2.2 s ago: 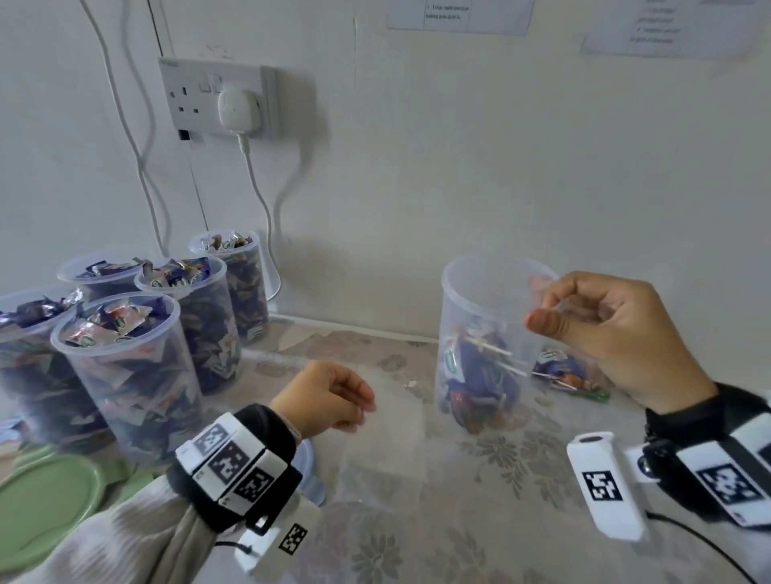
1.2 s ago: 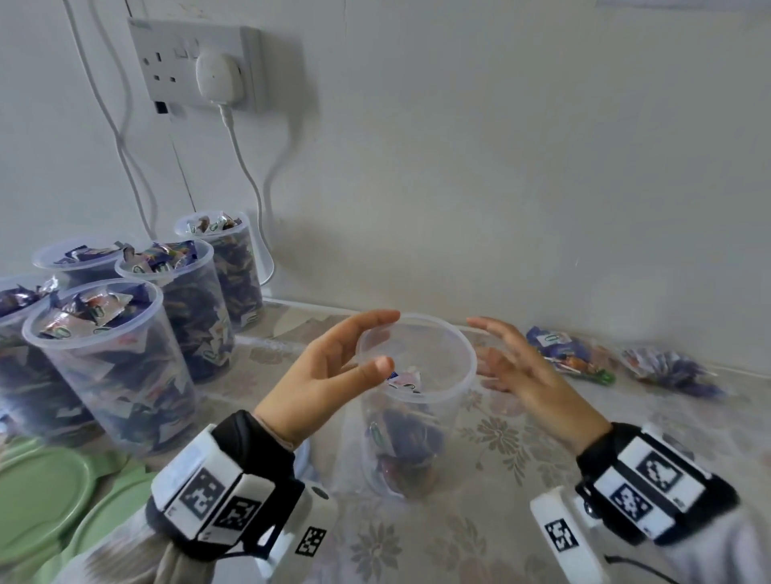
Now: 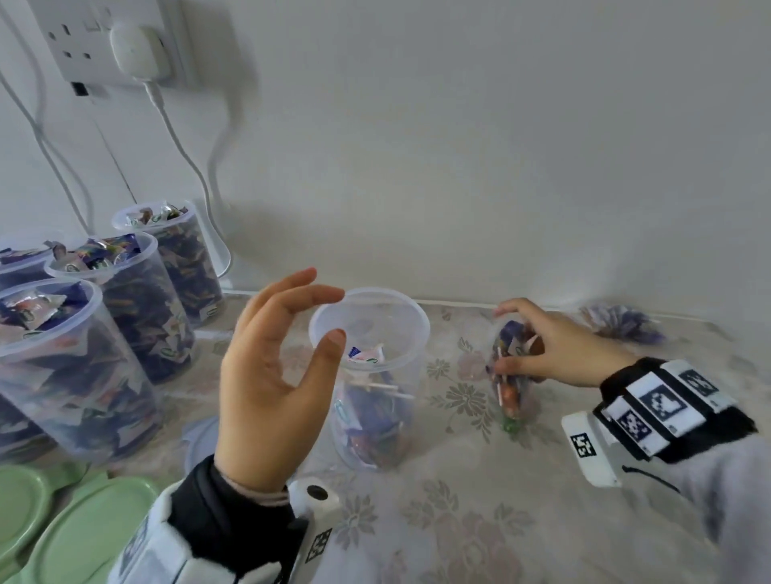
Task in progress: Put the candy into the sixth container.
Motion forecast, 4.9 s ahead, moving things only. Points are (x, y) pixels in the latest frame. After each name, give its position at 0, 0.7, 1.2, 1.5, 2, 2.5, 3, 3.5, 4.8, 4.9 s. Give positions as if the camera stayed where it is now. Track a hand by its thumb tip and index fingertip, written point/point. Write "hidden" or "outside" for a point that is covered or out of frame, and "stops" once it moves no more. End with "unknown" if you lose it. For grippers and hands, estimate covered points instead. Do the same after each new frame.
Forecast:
small clear candy bag: (512, 373) (478, 517) (470, 521) (475, 528) (493, 492) (503, 400) (463, 320) (426, 236) (413, 205) (407, 211)
left hand: (338, 332)/(343, 298) (464, 467)/(458, 482) (468, 491)/(471, 499) (449, 484)/(469, 496) (460, 453)/(464, 473) (454, 352)/(457, 376) (361, 269)/(380, 261) (329, 212)/(330, 219) (339, 258)/(343, 260) (340, 259)/(344, 261)
right hand: (487, 369)/(485, 315) (493, 492)/(504, 488) (471, 460)/(477, 511) (482, 473)/(468, 508) (523, 423)/(536, 483) (514, 404)/(472, 403) (549, 299)/(534, 317) (497, 162)/(490, 172) (454, 106)/(464, 101) (442, 121)/(451, 120)

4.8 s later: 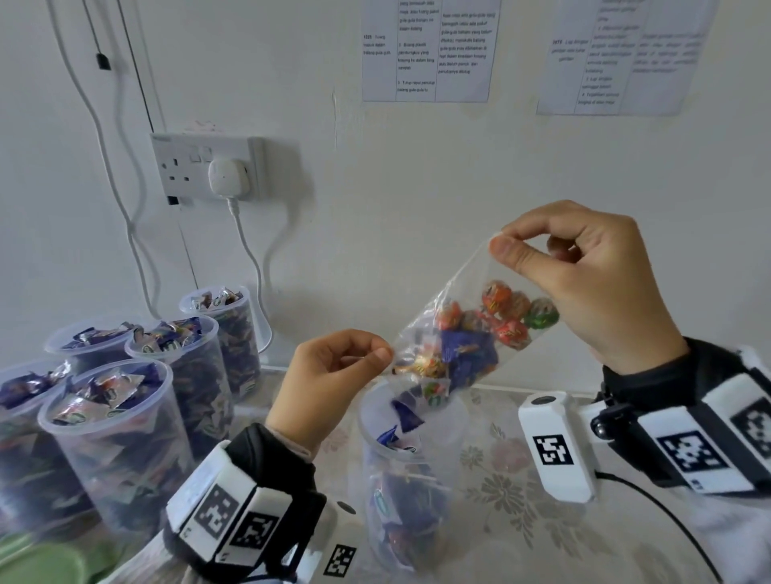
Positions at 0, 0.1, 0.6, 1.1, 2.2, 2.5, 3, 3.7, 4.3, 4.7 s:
small clear candy bag: (470, 331) (466, 336) (476, 323) (466, 324) (456, 315) (449, 315) (425, 317) (419, 321) (400, 264) (364, 350)
left hand: (387, 352)/(392, 355) (388, 353)/(393, 355) (401, 349)/(402, 355) (397, 353)/(397, 359) (383, 353)/(386, 355) (389, 367)/(389, 365) (349, 356)/(354, 355) (360, 369)/(365, 372) (316, 341)/(322, 339) (322, 369)/(306, 355)
right hand: (491, 241)/(500, 240) (481, 251)/(489, 252) (500, 224)/(511, 226) (482, 227)/(490, 230) (458, 218)/(462, 222) (424, 228)/(427, 231) (424, 240)/(426, 230) (447, 272)/(449, 282) (456, 242)/(453, 236) (405, 394)/(389, 364)

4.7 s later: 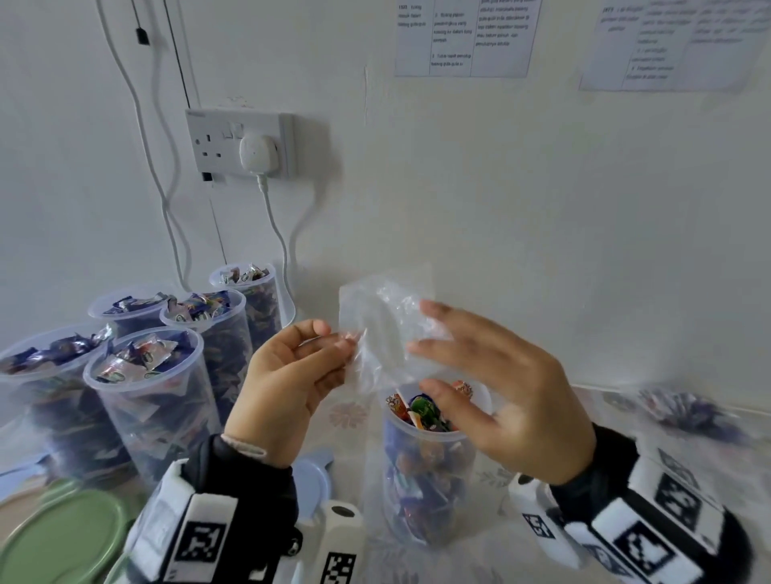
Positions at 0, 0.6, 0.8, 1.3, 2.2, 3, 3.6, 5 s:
clear plastic container: (429, 460) (448, 448) (479, 428) (477, 392) (449, 435) (453, 428) (429, 434) (429, 434)
small clear candy bag: (388, 328) (363, 375) (374, 412) (412, 459) hidden hidden hidden hidden
small clear candy bag: (689, 413) (689, 413) (689, 413) (689, 413) (689, 413) (648, 384) (583, 503) outside
left hand: (346, 344)/(331, 329) (322, 397)/(327, 360) (340, 420)/(352, 387) (380, 468)/(387, 453) (427, 404)/(414, 355) (436, 403)/(414, 353) (433, 414)/(412, 360) outside
right hand: (429, 371)/(414, 340) (492, 443)/(507, 426) (523, 428)/(533, 402) (519, 388)/(531, 369) (552, 380)/(551, 363) (645, 399)/(645, 384) (581, 470)/(585, 447) outside

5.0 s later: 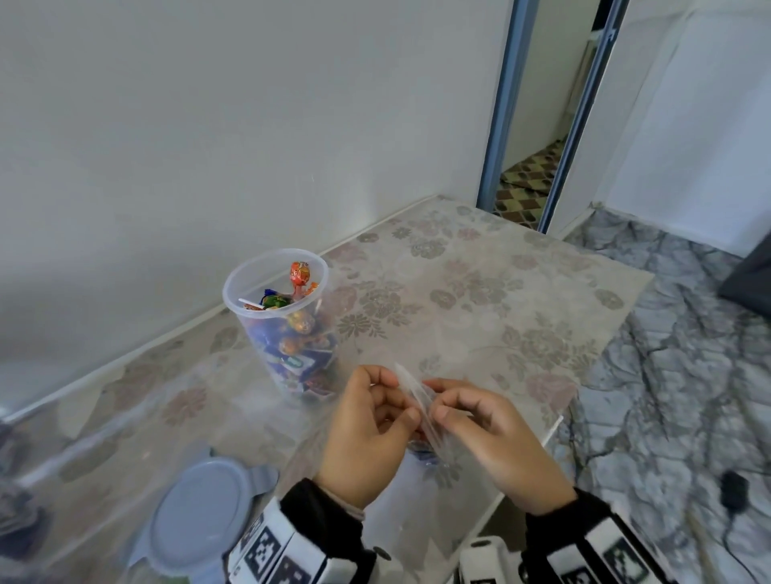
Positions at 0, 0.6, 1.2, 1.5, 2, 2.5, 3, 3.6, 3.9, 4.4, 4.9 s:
small clear candy bag: (422, 421) (411, 424) (396, 398) (384, 350) (338, 267) (300, 188) (283, 180) (267, 170) (261, 170) (256, 160) (247, 144)
left hand: (412, 411)/(399, 389) (396, 408)/(385, 393) (377, 339)/(385, 348) (328, 284)/(341, 290) (234, 197)/(259, 223) (223, 198)/(222, 195) (225, 216)/(228, 221) (216, 217)/(216, 218) (215, 216)/(216, 218) (218, 216)/(220, 215) (212, 209)/(215, 208)
right hand: (432, 409)/(425, 427) (419, 405)/(416, 419) (425, 355)/(402, 360) (423, 336)/(401, 335) (421, 217)/(412, 217) (337, 104)/(338, 104) (296, 62)/(298, 59) (269, 56)/(272, 54) (258, 51)/(262, 52) (247, 34)/(253, 35) (233, 8)/(237, 3)

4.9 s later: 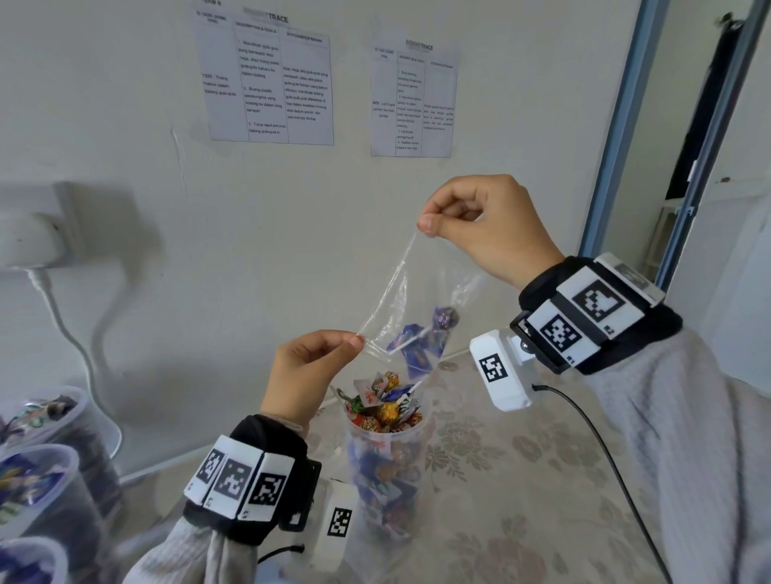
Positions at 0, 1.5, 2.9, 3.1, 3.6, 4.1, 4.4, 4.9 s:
clear plastic container: (387, 464) (387, 464) (387, 464) (387, 464) (387, 464) (395, 454) (441, 416) (457, 411)
small clear candy bag: (417, 311) (375, 320) (309, 332) (285, 379) (260, 430) (286, 477) (293, 493) (325, 504)
left hand: (359, 341)/(363, 341) (325, 358)/(327, 360) (259, 311)/(270, 321) (281, 363)/(253, 342) (249, 429)/(223, 392) (279, 474)/(271, 445) (283, 482)/(274, 454) (283, 483)/(284, 459)
right hand: (416, 221)/(423, 222) (360, 235)/(369, 231) (371, 320)/(335, 302) (353, 411)/(324, 403) (389, 477)/(425, 375) (388, 462)/(428, 384) (428, 420)/(469, 360) (455, 431)/(499, 378)

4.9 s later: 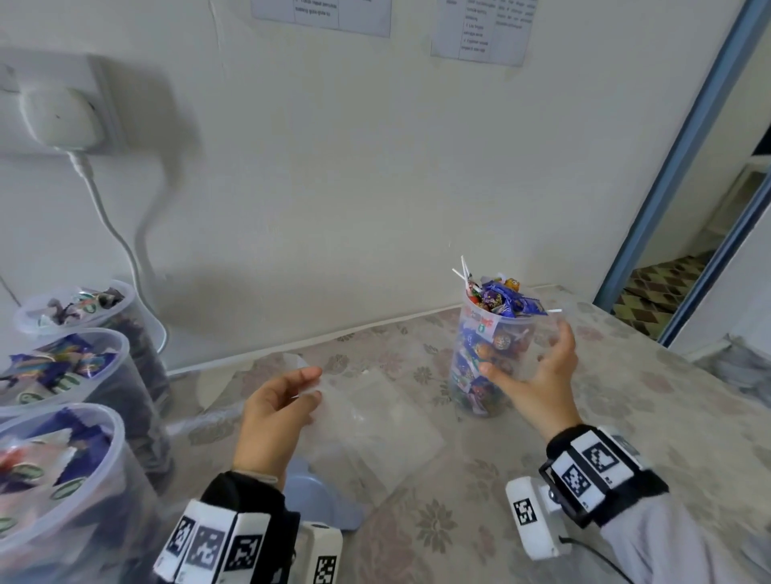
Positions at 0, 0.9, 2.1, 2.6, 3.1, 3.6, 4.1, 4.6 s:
stack of empty clear bags: (388, 436) (388, 436) (386, 431) (441, 456) (477, 554) outside outside outside
left hand: (316, 392)/(319, 370) (371, 422)/(359, 413) (382, 443)/(373, 444) (416, 488)/(407, 452) (456, 561)/(421, 493) outside/(446, 569) outside outside
right hand: (488, 367)/(543, 320) (406, 403)/(386, 390) (402, 426)/(417, 413) (462, 469)/(475, 435) (503, 564)/(514, 525) outside/(524, 564) outside/(532, 559) outside

